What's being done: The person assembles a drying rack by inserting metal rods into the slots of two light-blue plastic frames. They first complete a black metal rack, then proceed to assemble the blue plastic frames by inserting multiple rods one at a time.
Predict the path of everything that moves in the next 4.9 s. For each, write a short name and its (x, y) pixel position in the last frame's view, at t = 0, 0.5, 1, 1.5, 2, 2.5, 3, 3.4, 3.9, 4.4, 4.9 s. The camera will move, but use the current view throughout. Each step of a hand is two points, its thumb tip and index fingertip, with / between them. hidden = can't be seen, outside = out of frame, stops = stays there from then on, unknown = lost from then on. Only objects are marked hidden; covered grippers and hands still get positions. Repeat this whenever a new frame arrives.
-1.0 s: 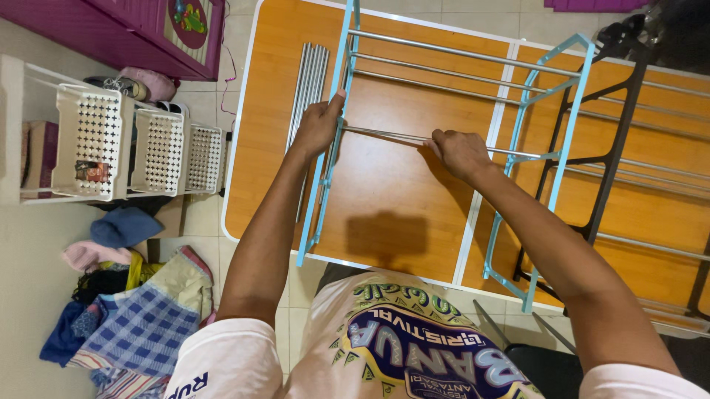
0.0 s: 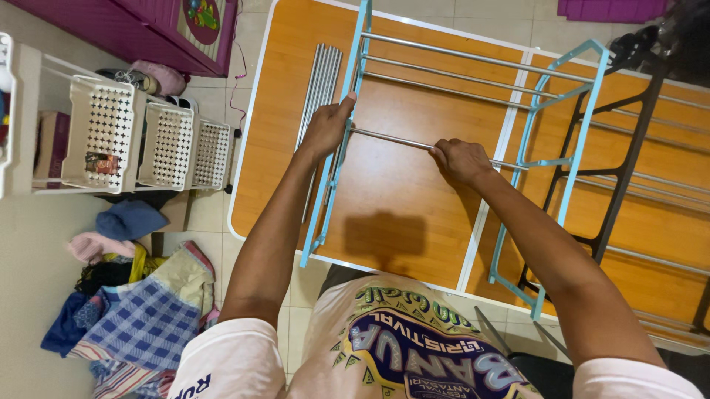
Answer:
light-blue rack with metal rods: (442, 124) (443, 125) (446, 128) (476, 135) (481, 136) (486, 132) (490, 127) (491, 123) (486, 124) stops
left hand: (353, 93)/(351, 121) (356, 95)/(347, 132) (361, 95)/(349, 85) (460, 120)/(448, 73) (515, 150)/(517, 114) (527, 171)/(528, 165) (521, 158)/(523, 154) (521, 156)/(519, 155) (520, 157)/(520, 155) (513, 158)/(513, 156) (516, 157)/(514, 158)
right hand: (432, 151)/(439, 151) (433, 151)/(439, 149) (443, 136)/(453, 130) (624, 136)/(638, 128) (602, 141)/(582, 149) (606, 139)/(584, 150) stops

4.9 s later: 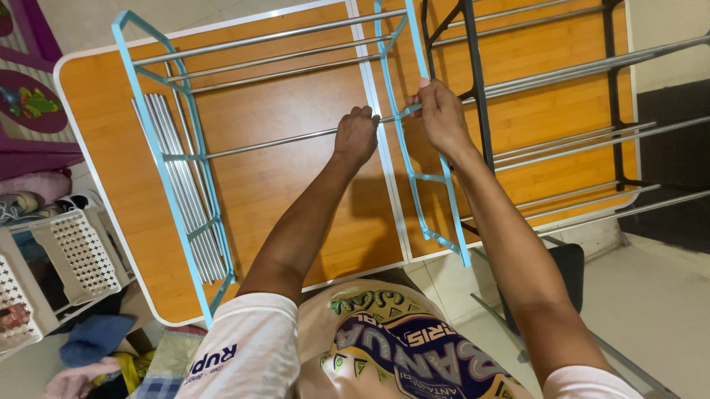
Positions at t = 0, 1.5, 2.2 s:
right hand: (424, 79)/(416, 101) (432, 92)/(412, 117) (415, 92)/(402, 118)

